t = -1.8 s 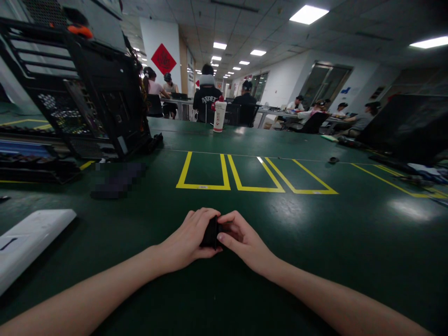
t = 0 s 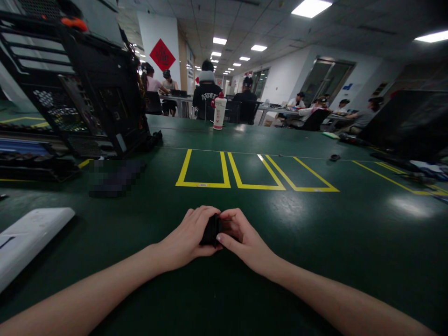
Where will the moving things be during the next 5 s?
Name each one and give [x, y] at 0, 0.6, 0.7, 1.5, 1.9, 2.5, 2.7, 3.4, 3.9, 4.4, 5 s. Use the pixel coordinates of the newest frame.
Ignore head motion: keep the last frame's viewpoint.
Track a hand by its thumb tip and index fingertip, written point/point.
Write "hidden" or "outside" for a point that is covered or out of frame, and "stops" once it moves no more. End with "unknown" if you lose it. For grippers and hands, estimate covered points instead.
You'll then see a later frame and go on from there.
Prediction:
right hand: [219, 237]/[218, 221] [218, 237]/[217, 217] [219, 242]/[216, 222] [220, 239]/[220, 225] [220, 244]/[218, 224] [220, 242]/[219, 226] [219, 239]/[217, 218] [219, 248]/[218, 224] [219, 243]/[219, 222] stops

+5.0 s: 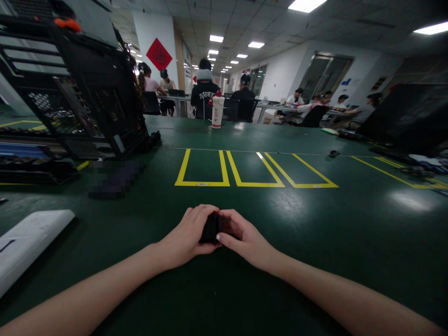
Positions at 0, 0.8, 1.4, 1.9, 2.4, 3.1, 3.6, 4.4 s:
right hand: [219, 239]/[215, 217] [219, 239]/[219, 223] [223, 232]/[226, 215] [213, 238]/[216, 221] [215, 233]/[215, 226] [218, 237]/[216, 227] [217, 229]/[214, 222] [217, 228]/[215, 227]

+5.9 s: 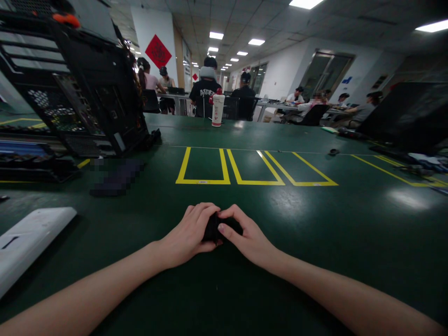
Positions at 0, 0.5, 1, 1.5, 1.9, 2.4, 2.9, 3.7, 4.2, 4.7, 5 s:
right hand: [220, 227]/[219, 223] [221, 238]/[217, 222] [220, 236]/[216, 222] [219, 233]/[216, 224] [219, 228]/[217, 215] [220, 227]/[217, 215] [219, 228]/[218, 219] [220, 235]/[215, 220] [219, 232]/[216, 220] [218, 232]/[216, 218] [221, 226]/[218, 220]

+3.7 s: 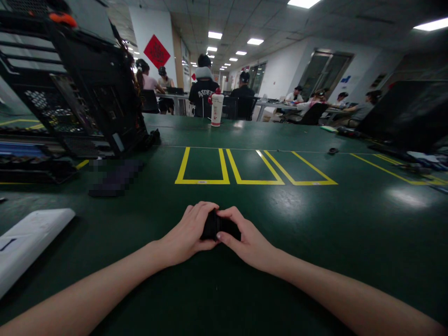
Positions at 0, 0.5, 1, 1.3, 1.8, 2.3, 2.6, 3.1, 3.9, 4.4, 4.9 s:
right hand: [219, 235]/[215, 220] [219, 232]/[215, 220] [218, 232]/[215, 218] [220, 226]/[218, 220] [219, 234]/[217, 221] [219, 237]/[217, 219] [217, 230]/[215, 214] [218, 228]/[216, 215] [219, 239]/[216, 218] [219, 234]/[216, 217] [219, 232]/[216, 215]

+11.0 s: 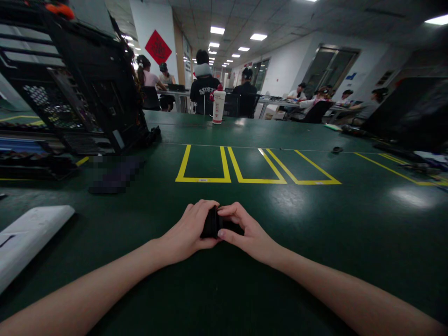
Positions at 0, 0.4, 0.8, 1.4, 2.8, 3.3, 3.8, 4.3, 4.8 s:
right hand: [220, 234]/[218, 216] [220, 229]/[216, 213] [220, 229]/[217, 213] [223, 233]/[219, 213] [218, 222]/[215, 217] [218, 224]/[217, 219] [217, 222]/[218, 215] [219, 223]/[217, 219] [220, 225]/[217, 220]

